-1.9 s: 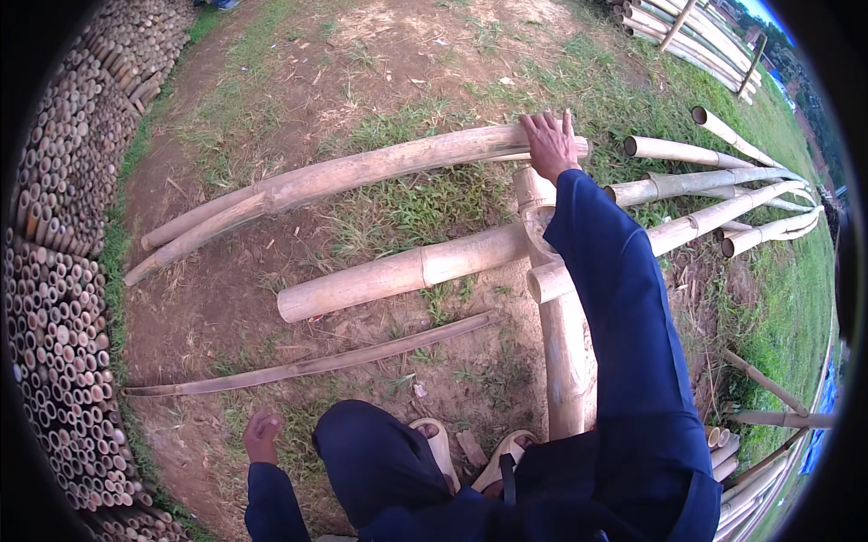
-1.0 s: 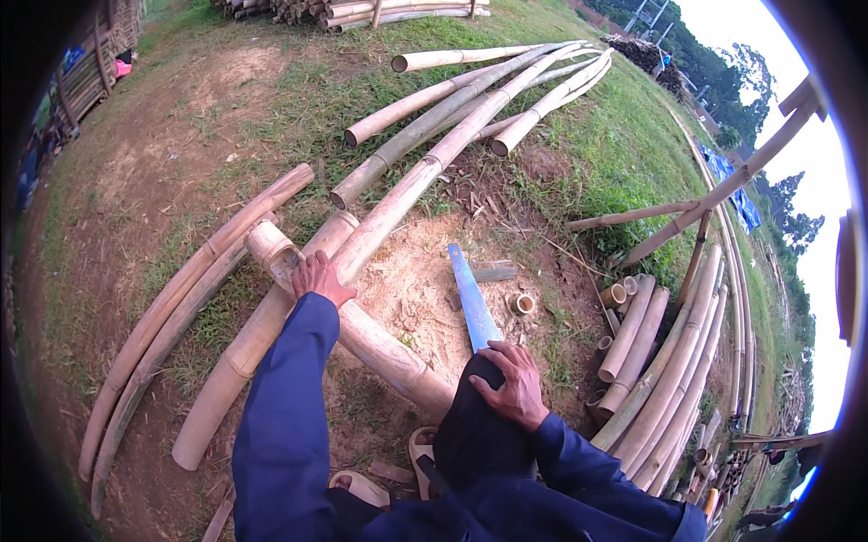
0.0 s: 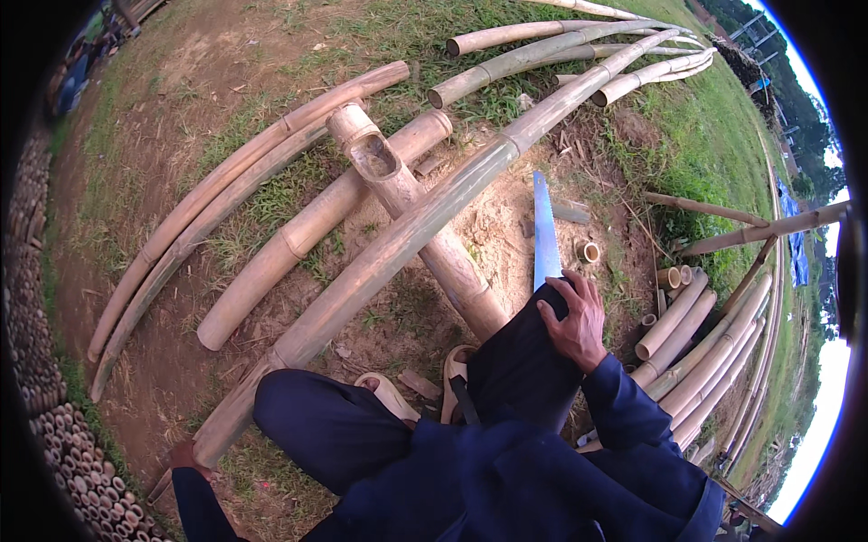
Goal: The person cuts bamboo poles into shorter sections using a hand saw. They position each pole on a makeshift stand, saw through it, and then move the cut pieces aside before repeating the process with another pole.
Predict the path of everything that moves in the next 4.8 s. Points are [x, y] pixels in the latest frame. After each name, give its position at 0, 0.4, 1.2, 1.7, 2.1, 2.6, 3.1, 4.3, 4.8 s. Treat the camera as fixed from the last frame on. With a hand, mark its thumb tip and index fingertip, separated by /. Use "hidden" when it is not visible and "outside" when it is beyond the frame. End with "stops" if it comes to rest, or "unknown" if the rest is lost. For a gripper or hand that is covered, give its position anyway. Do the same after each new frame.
long bamboo pole: [441, 203] [414, 218] [321, 252] [299, 257] [261, 312] [264, 317] [306, 310] [324, 312] [324, 312]
thin split bamboo strip: [160, 485] [160, 485] [160, 485] [160, 485] [194, 438] [212, 463] [218, 464] [178, 461] [177, 462]
left hand: [207, 466]/[195, 437] [246, 293]/[237, 276] [282, 318]/[266, 278] [192, 409]/[170, 370] [195, 414]/[176, 429] [201, 407]/[194, 435] [212, 414]/[220, 426] [189, 406]/[189, 405] [187, 403]/[189, 405]
right hand: [544, 306]/[552, 281] [541, 303]/[549, 276] [554, 296]/[561, 275] [388, 284]/[375, 266] [373, 278]/[358, 265] [394, 288]/[379, 279] [387, 291]/[367, 283] [379, 215]/[361, 205] [380, 201]/[354, 190]

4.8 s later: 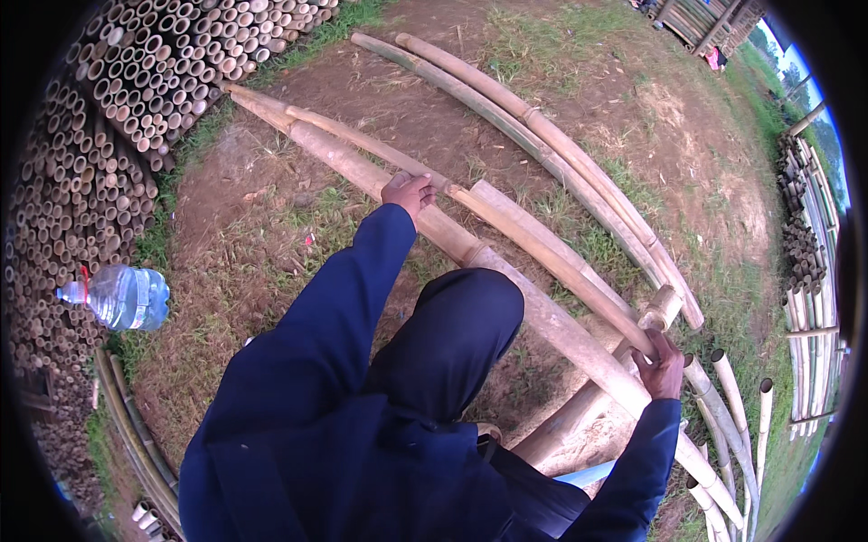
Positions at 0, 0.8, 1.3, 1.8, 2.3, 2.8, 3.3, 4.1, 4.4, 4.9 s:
thin split bamboo strip: [441, 184] [434, 212] [469, 239] [482, 263] [489, 245] [522, 262] [481, 228] [461, 223] [471, 224] [458, 222]
hand saw with orange handle: [586, 476] [586, 476] [586, 476] [586, 476] [586, 476] [626, 517] outside [647, 422] [636, 411] [752, 436]
left hand: [426, 173]/[421, 175] [409, 193]/[416, 207] [555, 320]/[565, 287] [546, 353]/[572, 320] [539, 323]/[565, 297] [524, 300]/[553, 270] [527, 306]/[558, 281] [529, 311]/[555, 286] stops
right hand: [639, 351]/[647, 332] [603, 369]/[617, 347] [584, 363]/[597, 347] [630, 457]/[639, 452] [488, 471]/[489, 476] [483, 464]/[484, 469] outside [553, 455]/[561, 458] [558, 442]/[563, 438] [549, 452]/[554, 448]

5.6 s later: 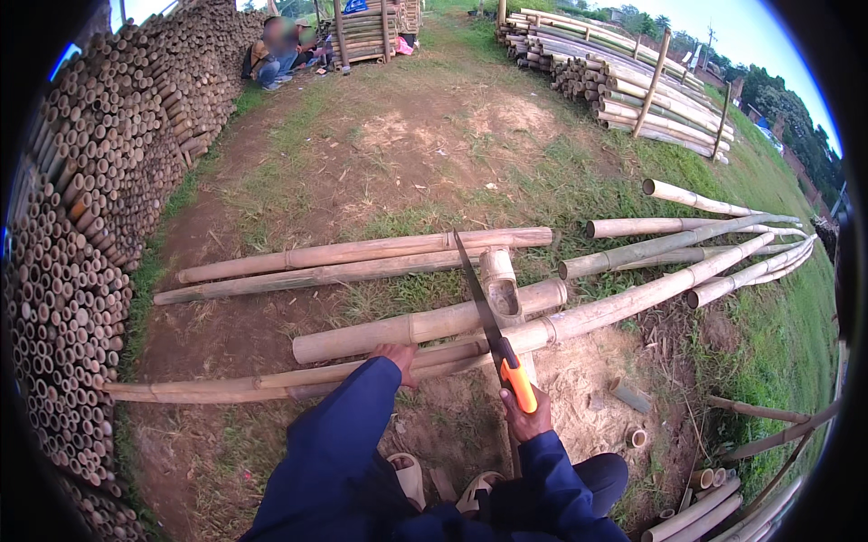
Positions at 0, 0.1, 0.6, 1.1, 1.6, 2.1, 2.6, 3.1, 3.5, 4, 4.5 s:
long bamboo pole: [515, 339] [515, 339] [515, 339] [515, 339] [486, 348] [466, 356] [462, 361] [486, 354] [506, 345] [507, 344] [512, 340]
thin split bamboo strip: [298, 378] [300, 380] [310, 382] [318, 374] hidden hidden hidden hidden hidden hidden hidden
hand saw with orange handle: [498, 339] [492, 363] [486, 353] [498, 349] [503, 353] [504, 353] [504, 359] [502, 363] [501, 376] [507, 400] [498, 349]
left hand: [413, 387]/[408, 353] [409, 391]/[405, 357] [406, 387]/[404, 351] [409, 385]/[410, 347] [435, 356]/[417, 326] [438, 387]/[430, 352] [435, 389]/[429, 354] [428, 390]/[423, 353] [428, 385]/[417, 351] stops
right hand: [503, 400]/[510, 397] [506, 433]/[512, 425] [499, 425]/[503, 424] [509, 404]/[509, 401] [509, 412]/[510, 403] [512, 409]/[513, 418] [518, 418]/[517, 418] [513, 426]/[514, 418] [507, 445]/[509, 441] [512, 464]/[515, 461] [506, 419]/[508, 411]

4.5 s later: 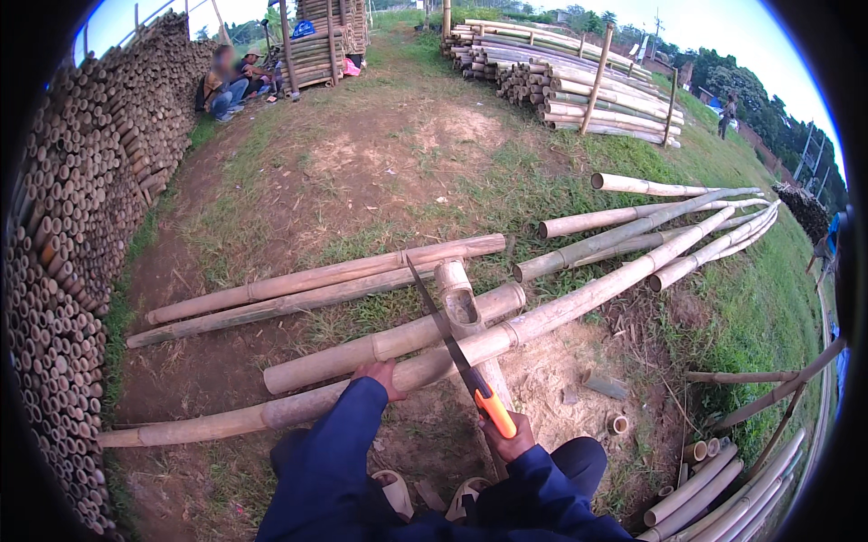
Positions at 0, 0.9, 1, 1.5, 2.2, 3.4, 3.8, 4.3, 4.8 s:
hand saw with orange handle: [461, 359] [465, 378] [463, 379] [460, 381] [460, 382] [463, 363] stops
right hand: [480, 424]/[481, 417] [473, 433]/[482, 427] [471, 434]/[480, 428] [468, 434]/[475, 428] [469, 438]/[479, 430] [482, 420]/[483, 409] stops

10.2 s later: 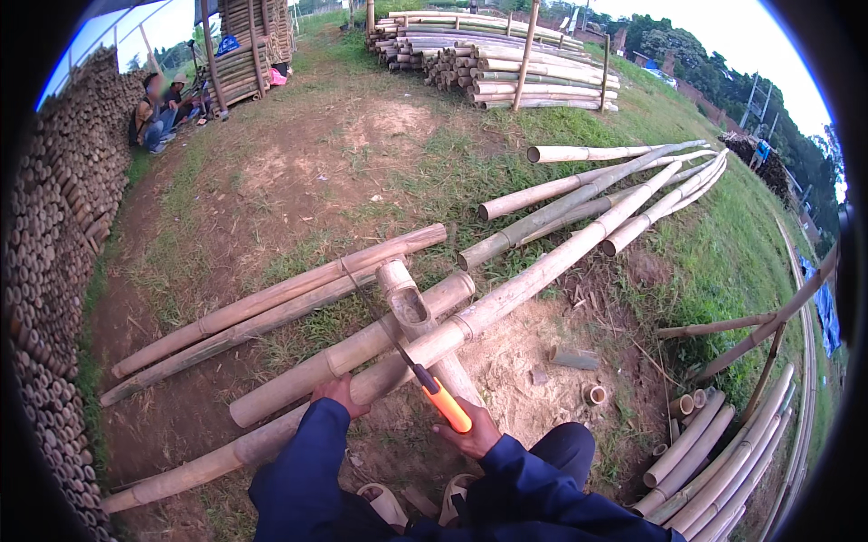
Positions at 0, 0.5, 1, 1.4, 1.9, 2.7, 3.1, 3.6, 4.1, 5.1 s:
hand saw with orange handle: [412, 363] [414, 374] [428, 388] [426, 374] [436, 380] [428, 384] [439, 389] [443, 396] [442, 393] [429, 376]
right hand: [436, 426]/[445, 415] [445, 438]/[453, 432] [459, 451]/[461, 442] [451, 435]/[454, 431] [467, 441]/[469, 435] [460, 450]/[464, 439] [477, 450]/[477, 446] [484, 458]/[482, 451] [479, 453]/[479, 450] [468, 444]/[470, 436]

